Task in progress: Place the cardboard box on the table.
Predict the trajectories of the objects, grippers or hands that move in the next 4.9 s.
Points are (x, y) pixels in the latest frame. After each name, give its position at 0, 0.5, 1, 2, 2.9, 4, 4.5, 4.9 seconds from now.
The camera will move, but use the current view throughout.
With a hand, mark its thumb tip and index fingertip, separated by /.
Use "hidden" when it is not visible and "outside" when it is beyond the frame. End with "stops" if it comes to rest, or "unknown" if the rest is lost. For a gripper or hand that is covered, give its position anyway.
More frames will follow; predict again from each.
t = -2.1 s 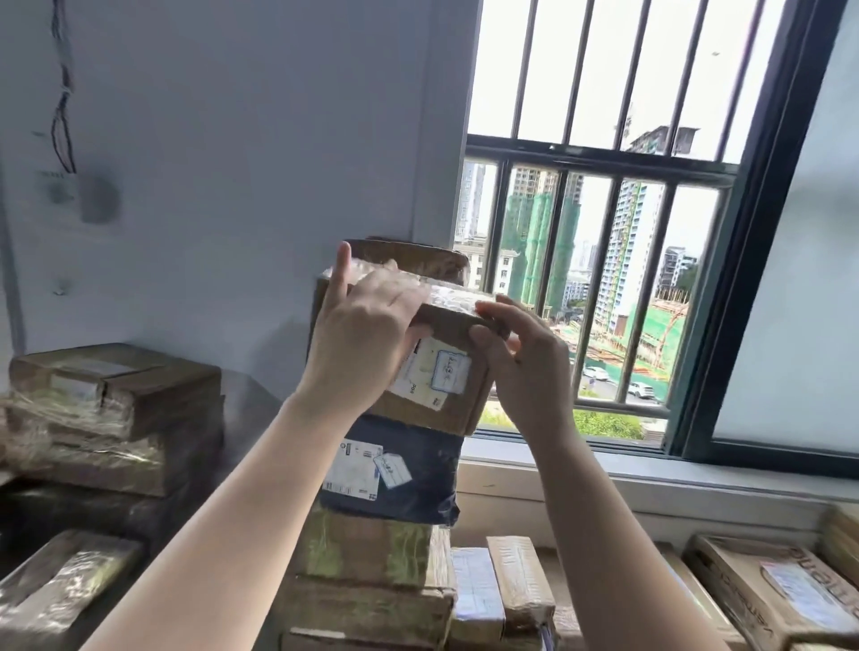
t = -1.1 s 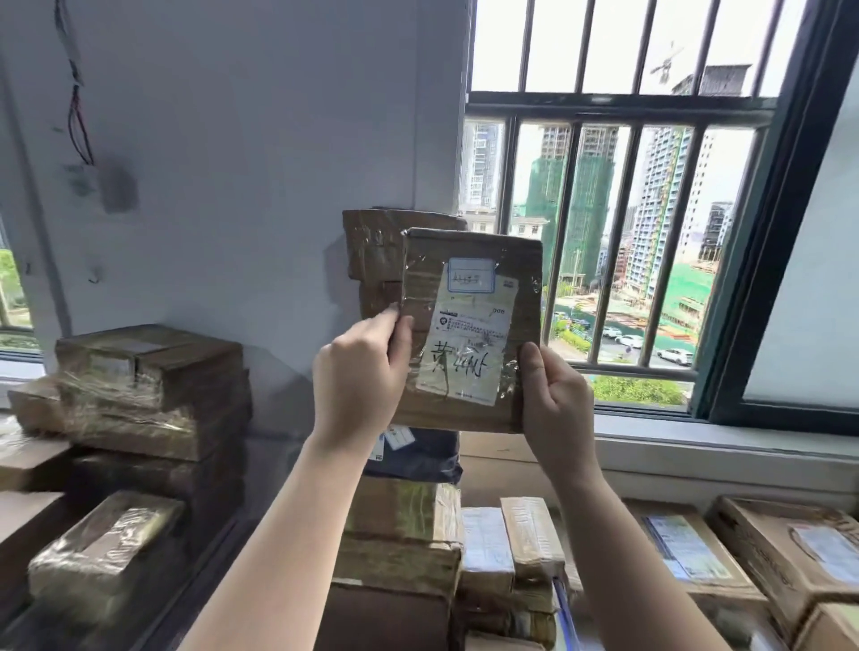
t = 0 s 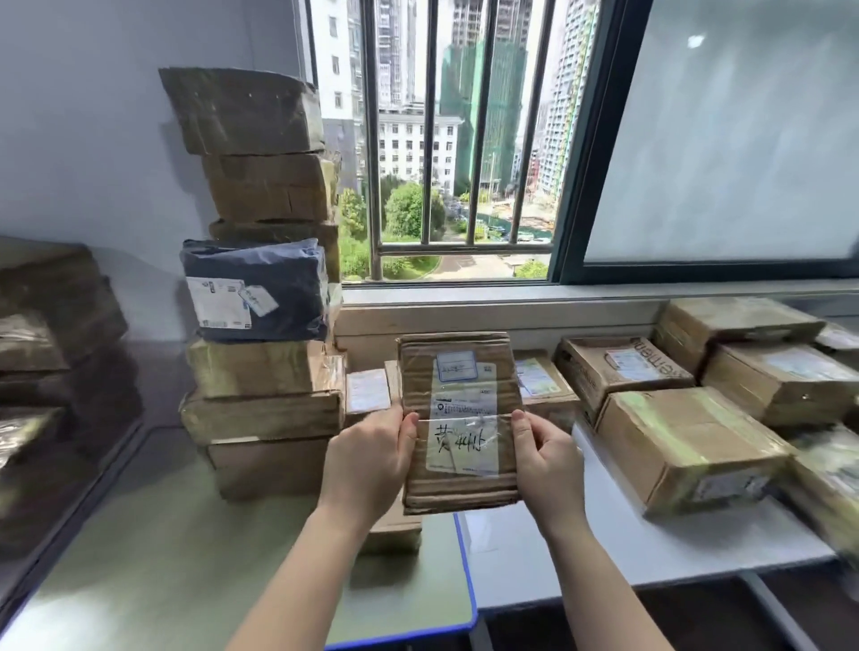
cardboard box with handwritten label: (459, 421) (549, 447) (516, 478) (490, 465) (471, 439) stops
cardboard box with barcode label and blue sticker: (244, 111) (244, 111) (244, 111) (244, 111) (244, 111) (256, 118) (259, 120) (269, 122)
left hand: (409, 416)/(402, 430) (522, 440)/(505, 444) (472, 473)/(460, 477) (437, 479)/(428, 471) (388, 304)/(374, 284) (179, 109)/(156, 76) (180, 112)/(151, 77) (187, 138)/(157, 104)
right hand: (519, 412)/(499, 428) (586, 434)/(576, 438) (548, 466)/(541, 472) (519, 454)/(523, 456) (461, 306)/(461, 298) (277, 84)/(301, 55) (286, 100)/(302, 88) (315, 98)/(317, 88)

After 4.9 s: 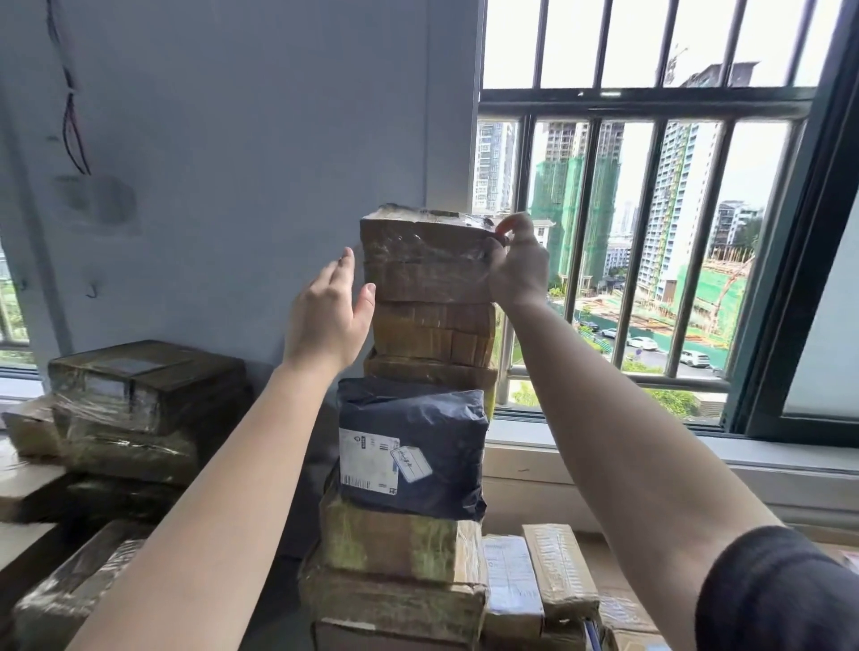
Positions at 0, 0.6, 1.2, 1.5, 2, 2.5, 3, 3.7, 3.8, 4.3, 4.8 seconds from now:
cardboard box with barcode label and blue sticker: (429, 256) (437, 259) (481, 293) (506, 336) (545, 301) (590, 335) (695, 415) outside outside outside outside
left hand: (367, 286)/(345, 253) (374, 255)/(370, 284) (369, 291)/(379, 310) (389, 297)/(398, 312) (512, 347)/(488, 335) (502, 346)/(494, 368) (579, 411)/(550, 432) outside outside outside outside
right hand: (495, 242)/(499, 232) (512, 252)/(523, 241) (558, 282)/(577, 262) (581, 301)/(570, 316) (610, 323)/(607, 344) (630, 365)/(626, 354) (710, 413)/(678, 432) outside outside outside outside

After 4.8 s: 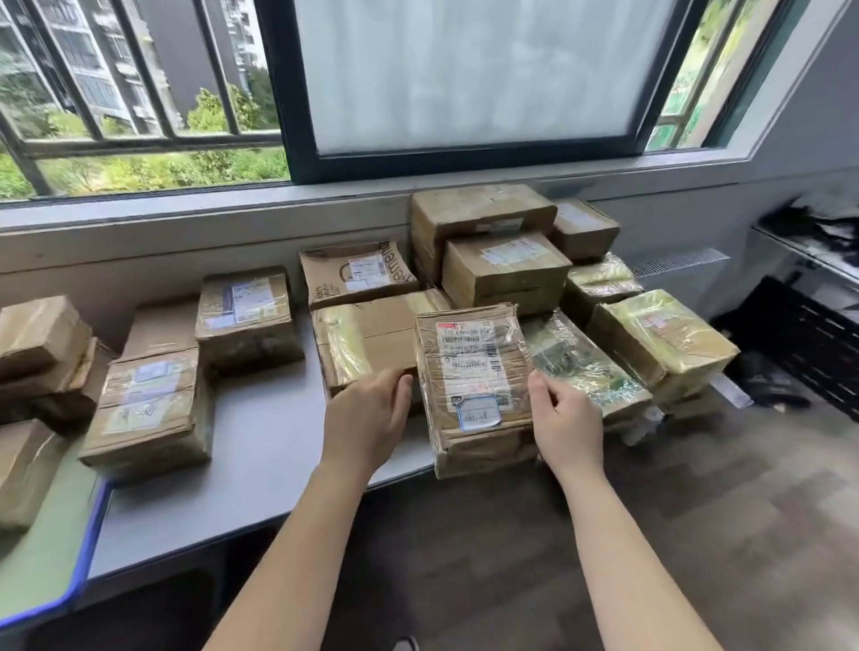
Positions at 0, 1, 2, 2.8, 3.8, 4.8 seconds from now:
cardboard box with barcode label and blue sticker: (476, 387) (555, 323) (560, 313) (553, 315) (572, 302) hidden
left hand: (405, 377)/(401, 381) (468, 322)/(446, 328) (473, 336)/(452, 335) (473, 338)/(451, 337) (358, 351)/(353, 383) outside
right hand: (536, 374)/(522, 403) (573, 295)/(574, 303) (569, 285)/(569, 288) (561, 281)/(565, 297) (428, 300)/(421, 291) outside

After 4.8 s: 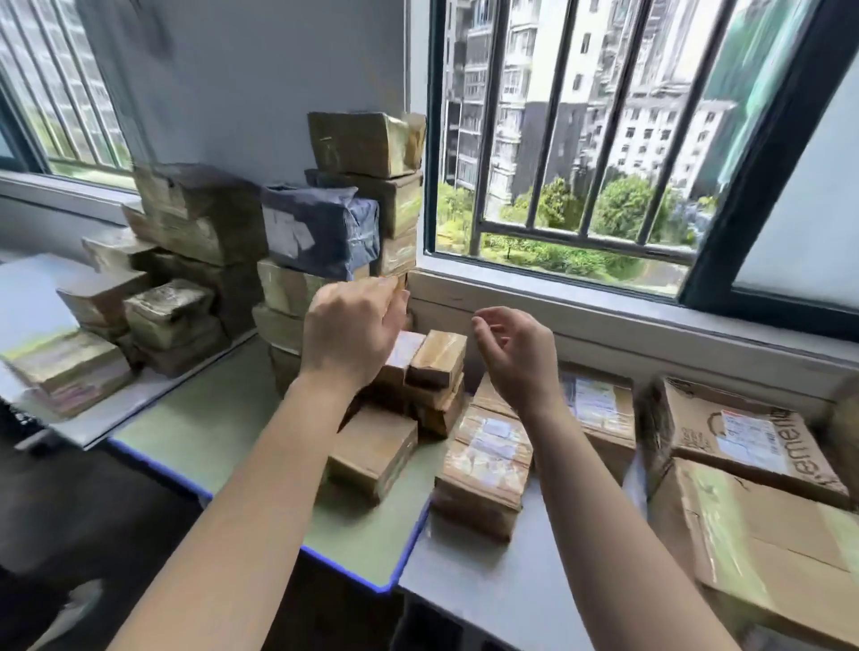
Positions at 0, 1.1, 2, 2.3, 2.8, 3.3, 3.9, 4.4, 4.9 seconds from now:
yellow-taped cardboard box with red sticker: (365, 142) (365, 142) (357, 98) (356, 82) (362, 73) (389, 103) (429, 236) (426, 341) (431, 489)
left hand: (399, 290)/(389, 300) (282, 123)/(292, 129) (298, 84)/(290, 133) (304, 87)/(313, 128) (287, 70)/(294, 110) (303, 84)/(306, 116) (351, 203)/(346, 231) (361, 294)/(351, 274) (387, 401)/(367, 417)
right hand: (476, 321)/(476, 319) (362, 129)/(391, 112) (337, 135)/(354, 133) (315, 130)/(339, 124) (363, 118)/(385, 99) (381, 124)/(399, 116) (423, 242)/(433, 238) (432, 340)/(434, 337) (454, 471)/(453, 464)

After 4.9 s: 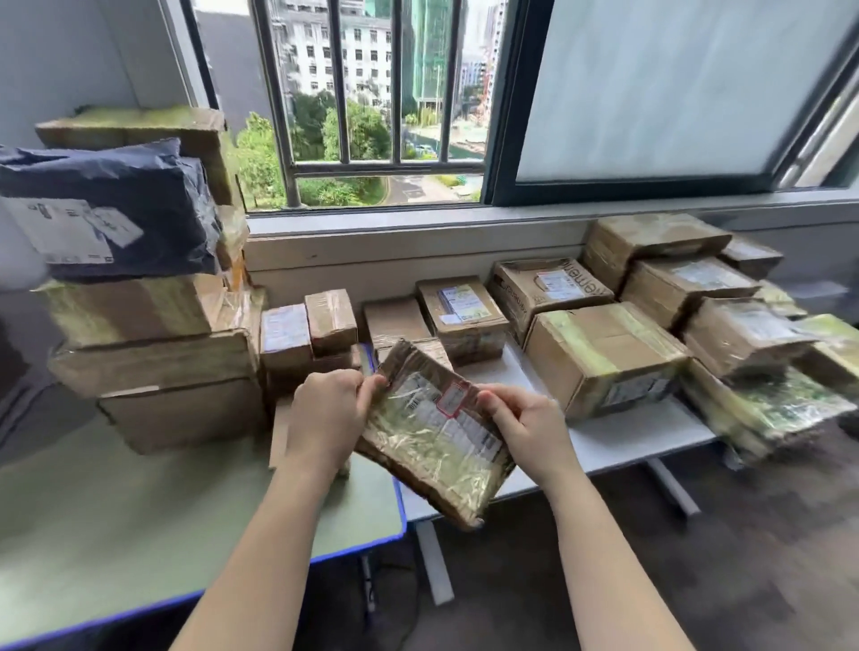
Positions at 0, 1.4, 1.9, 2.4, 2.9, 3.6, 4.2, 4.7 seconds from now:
yellow-taped cardboard box with red sticker: (432, 431) (718, 321) (804, 356) outside (851, 385) (842, 382) (853, 383) (855, 383)
left hand: (380, 375)/(360, 401) (642, 356)/(633, 368) (650, 382)/(642, 370) (660, 365)/(636, 357) (680, 367)/(657, 353) (678, 366)/(656, 351) (679, 365)/(656, 352) (686, 362)/(662, 352)
right hand: (481, 395)/(472, 392) (761, 319)/(752, 338) (826, 339)/(816, 348) outside outside outside/(853, 375) outside outside/(858, 358)

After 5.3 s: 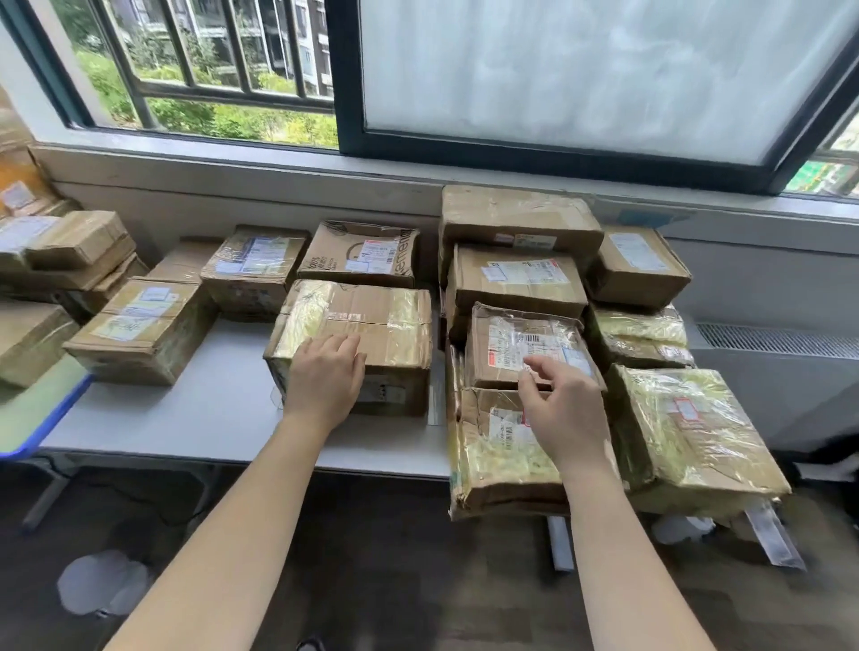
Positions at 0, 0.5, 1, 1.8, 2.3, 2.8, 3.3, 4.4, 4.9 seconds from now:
left hand: (358, 359)/(353, 344) (157, 332)/(153, 317) outside outside outside outside outside outside outside
right hand: (523, 372)/(525, 356) (292, 326)/(297, 308) (6, 280)/(14, 261) outside outside outside outside outside outside

